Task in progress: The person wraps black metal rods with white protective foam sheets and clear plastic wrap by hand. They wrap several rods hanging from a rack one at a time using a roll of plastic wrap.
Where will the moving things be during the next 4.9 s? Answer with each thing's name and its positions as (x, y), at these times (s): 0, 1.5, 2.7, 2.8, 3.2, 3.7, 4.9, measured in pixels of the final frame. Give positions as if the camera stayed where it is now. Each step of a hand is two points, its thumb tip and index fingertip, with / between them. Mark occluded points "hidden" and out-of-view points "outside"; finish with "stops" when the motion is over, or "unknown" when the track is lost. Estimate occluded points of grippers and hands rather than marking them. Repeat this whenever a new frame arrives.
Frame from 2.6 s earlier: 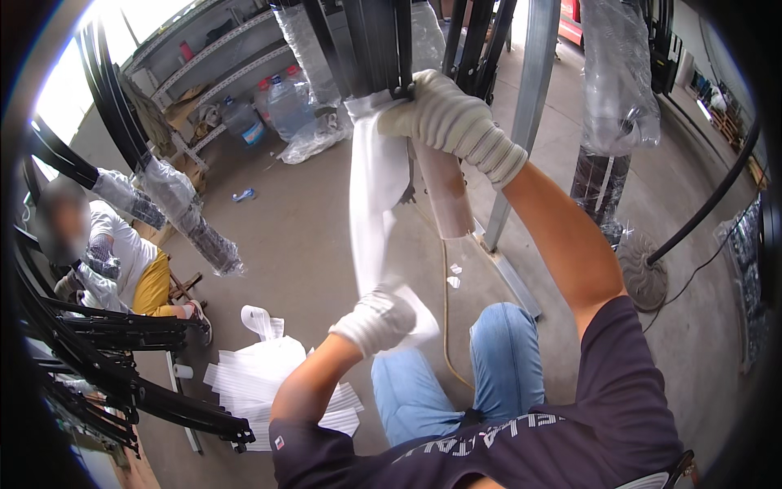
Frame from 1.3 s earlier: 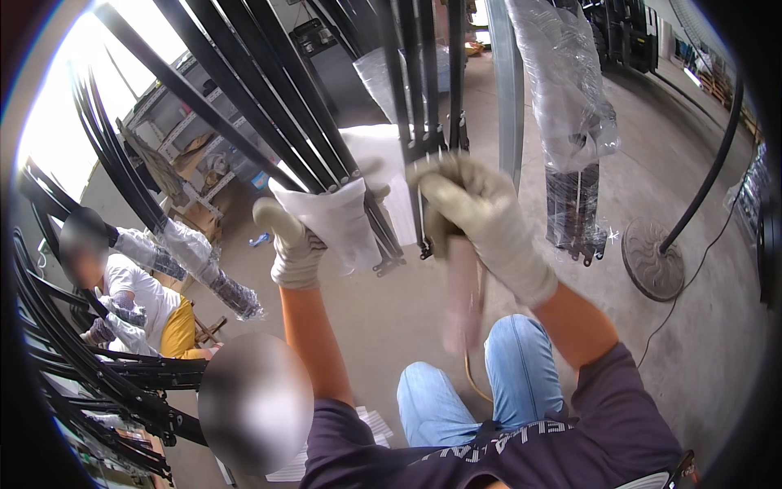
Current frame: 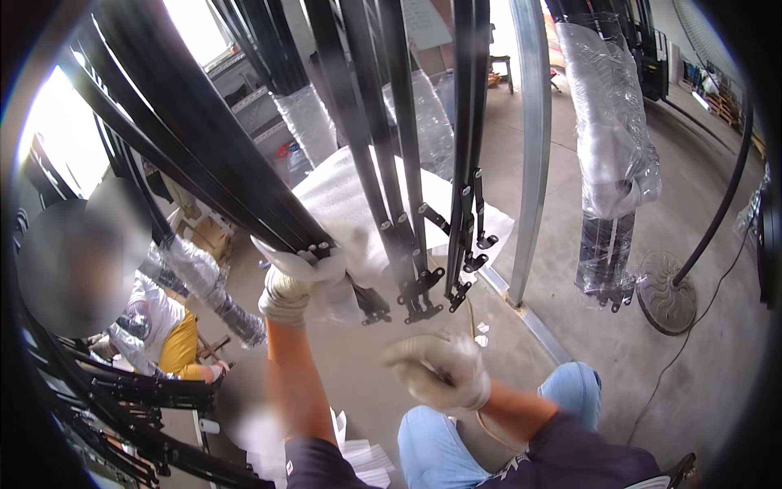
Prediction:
bundle of black metal rods: (324, 159) (321, 147) (370, 116) (374, 115) (405, 104) (407, 126) (397, 146)
white foam sheet: (367, 226) (385, 340) (456, 318) (457, 318) (455, 287) (452, 289) (498, 286)
left hand: (298, 261)/(295, 231) (325, 246)/(345, 193) (457, 193)/(435, 151) (458, 191)/(436, 149) (467, 164)/(480, 147) (461, 161)/(475, 150) (411, 225)/(415, 220)
right hand: (394, 343)/(390, 334) (398, 421)/(417, 392) (476, 281)/(473, 286) (476, 277)/(474, 286) (480, 229)/(474, 224) (475, 231)/(472, 225) (479, 154)/(477, 164)

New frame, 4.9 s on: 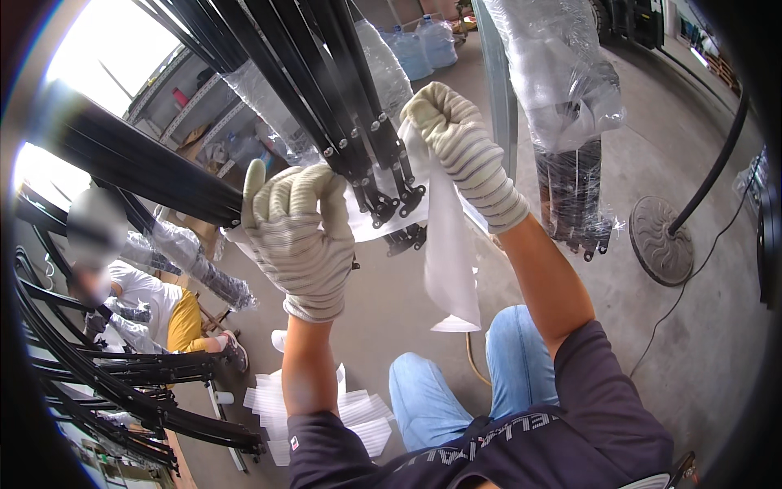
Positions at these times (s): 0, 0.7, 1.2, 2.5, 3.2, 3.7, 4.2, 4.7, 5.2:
bundle of black metal rods: (312, 110) (320, 92) (264, 90) (276, 129) (270, 128) (259, 142) (277, 109) (290, 98) (283, 97)
white foam sheet: (440, 232) (416, 237) (423, 251) (431, 253) (422, 271) (386, 323) (396, 230) (388, 280) (271, 270)
left hand: (332, 182)/(331, 178) (333, 184)/(312, 160) (283, 161)/(272, 130) (181, 224)/(117, 221) (309, 222)/(247, 193) (339, 234)/(260, 191) (351, 215)/(253, 197) (348, 187)/(253, 175) (277, 258)/(280, 207)
right hand: (404, 101)/(404, 112) (415, 67)/(413, 68) (356, 116)/(345, 114) (374, 99)/(364, 106) (347, 135)/(335, 138) (283, 216)/(261, 190) (247, 342)/(231, 289) (391, 359)/(386, 354) (196, 255)/(202, 238)

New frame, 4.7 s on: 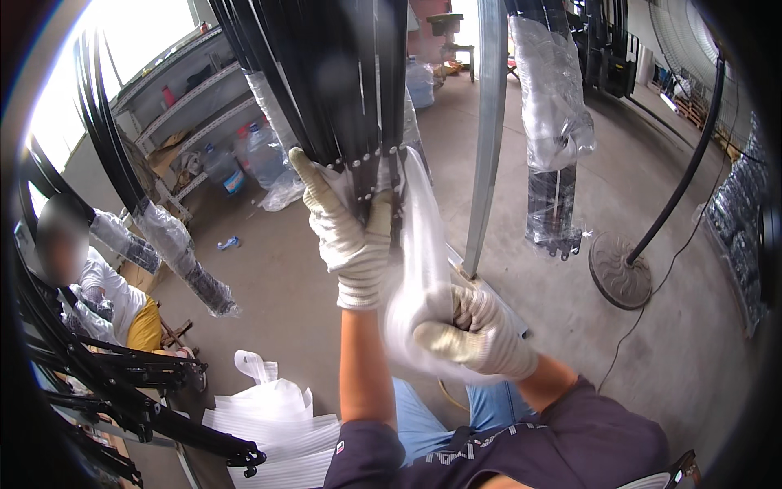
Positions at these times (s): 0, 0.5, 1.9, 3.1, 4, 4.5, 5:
bundle of black metal rods: (348, 98) (323, 100) (288, 93) (314, 115) (295, 115) (351, 93) (360, 80)
white foam sheet: (422, 263) (282, 262) (322, 214) (321, 243) (327, 246) (388, 230) (475, 214)
left hand: (379, 187)/(298, 158) (294, 249)/(292, 204) (287, 215)/(275, 217) (282, 211)/(285, 190) (339, 152)/(345, 146) (438, 134)/(428, 140) (422, 227)/(315, 165)
right hand: (422, 336)/(418, 331) (208, 232)/(215, 218) (351, 205)/(373, 181) (372, 203)/(304, 191) (342, 180)/(325, 172) (441, 165)/(420, 118) (500, 180)/(513, 189)

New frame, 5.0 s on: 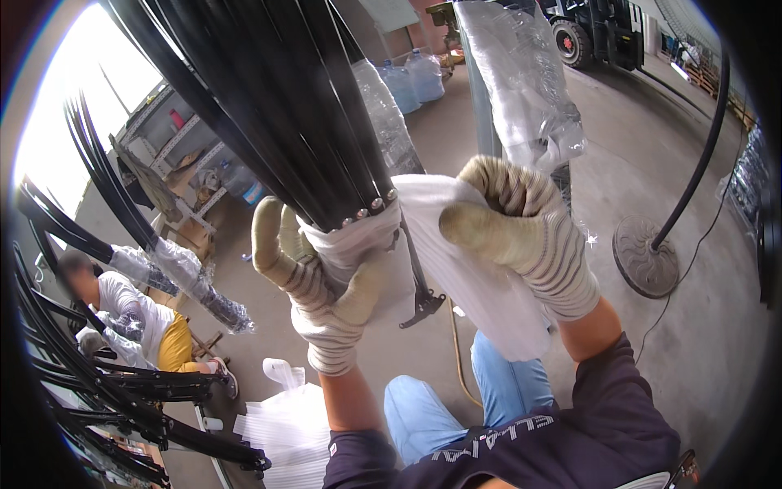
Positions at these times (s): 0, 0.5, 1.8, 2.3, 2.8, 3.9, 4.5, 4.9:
bundle of black metal rods: (299, 122) (254, 131) (350, 129) (365, 120) (402, 250) (378, 267) (305, 118) (331, 111)
white foam sheet: (428, 251) (355, 238) (368, 208) (382, 202) (402, 241) (383, 242) (353, 219) (357, 197)
roll of clear plastic wrap: hidden hidden hidden hidden hidden (388, 384) (440, 246) (400, 219)
left hand: (385, 261)/(271, 216) (332, 286)/(272, 254) (316, 187)/(325, 179) (336, 174)/(337, 167) (394, 252)/(362, 196) (349, 290)/(320, 253) (354, 232)/(307, 179) (372, 242)/(369, 225)
right hand: (446, 215)/(468, 221) (288, 287)/(292, 250) (367, 213)/(355, 175) (370, 263)/(409, 161) (397, 277)/(406, 226) (391, 393)/(391, 379) (477, 250)/(428, 194) (430, 223)/(406, 157)

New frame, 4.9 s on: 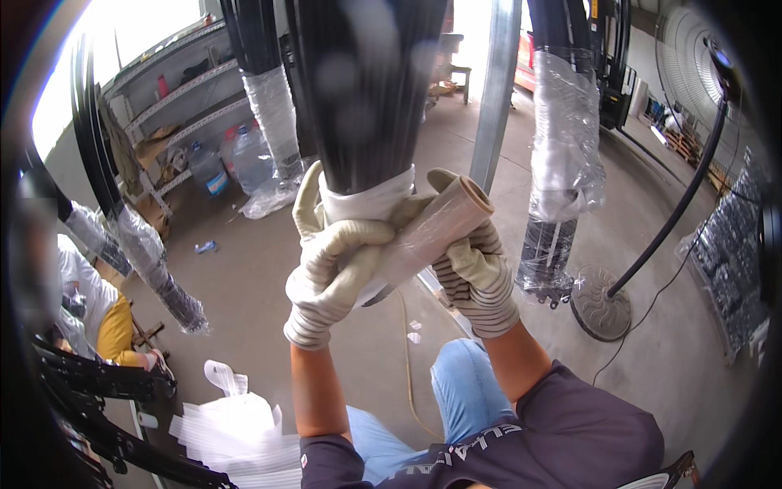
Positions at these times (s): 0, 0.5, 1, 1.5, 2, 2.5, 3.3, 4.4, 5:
bundle of black metal rods: (364, 110) (365, 121) (376, 123) (379, 121) (374, 117) (373, 124) (375, 105) (401, 85) (418, 64)
white foam sheet: (369, 208) (365, 210) (375, 209) (368, 209) (373, 211) (377, 217) (375, 230) (373, 231) (392, 230)
roll of clear plastic wrap: (425, 238) (423, 226) (430, 240) (417, 239) (412, 256) (419, 246) (466, 358) (432, 223) (392, 180)
left hand: (376, 258)/(378, 240) (380, 249)/(370, 243) (389, 247)/(380, 234) (389, 251)/(384, 248) (360, 226)/(367, 236) (357, 226)/(362, 220) (295, 234)/(361, 208) (317, 200)/(331, 217) (348, 163)/(352, 161)
right hand: (464, 247)/(436, 177) (437, 245)/(429, 174) (407, 266)/(442, 174) (399, 249)/(436, 175) (416, 250)/(435, 171) (397, 260)/(441, 193) (447, 399)/(430, 331) (383, 252)/(408, 183) (404, 150)/(413, 114)

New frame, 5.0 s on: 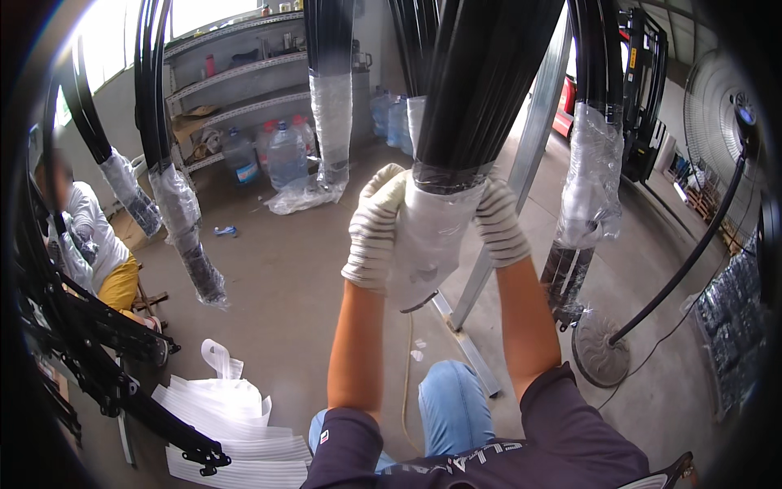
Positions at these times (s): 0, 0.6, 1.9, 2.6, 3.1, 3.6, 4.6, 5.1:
bundle of black metal rods: (477, 98) (499, 110) (451, 83) (415, 93) (399, 90) (401, 82) (339, 115) (495, 102)
white foam sheet: (434, 238) (448, 242) (390, 188) (381, 181) (390, 203) (415, 239) (361, 254) (435, 241)
roll of clear plastic wrap: (447, 193) (422, 165) (364, 226) (412, 197) (406, 241) (479, 252) (411, 277) (361, 294)
left hand: (406, 172)/(408, 171) (428, 170)/(432, 160) (367, 248)/(348, 211) (391, 227)/(382, 202) (372, 237)/(350, 194) (415, 205)/(430, 165) (340, 225)/(354, 214) (387, 301)/(365, 265)
right hand: (456, 170)/(467, 141) (526, 212)/(534, 174) (393, 140)/(401, 140) (464, 232)/(480, 204) (403, 235)/(411, 214) (450, 263)/(459, 232) (409, 193)/(401, 169) (460, 222)/(456, 179)

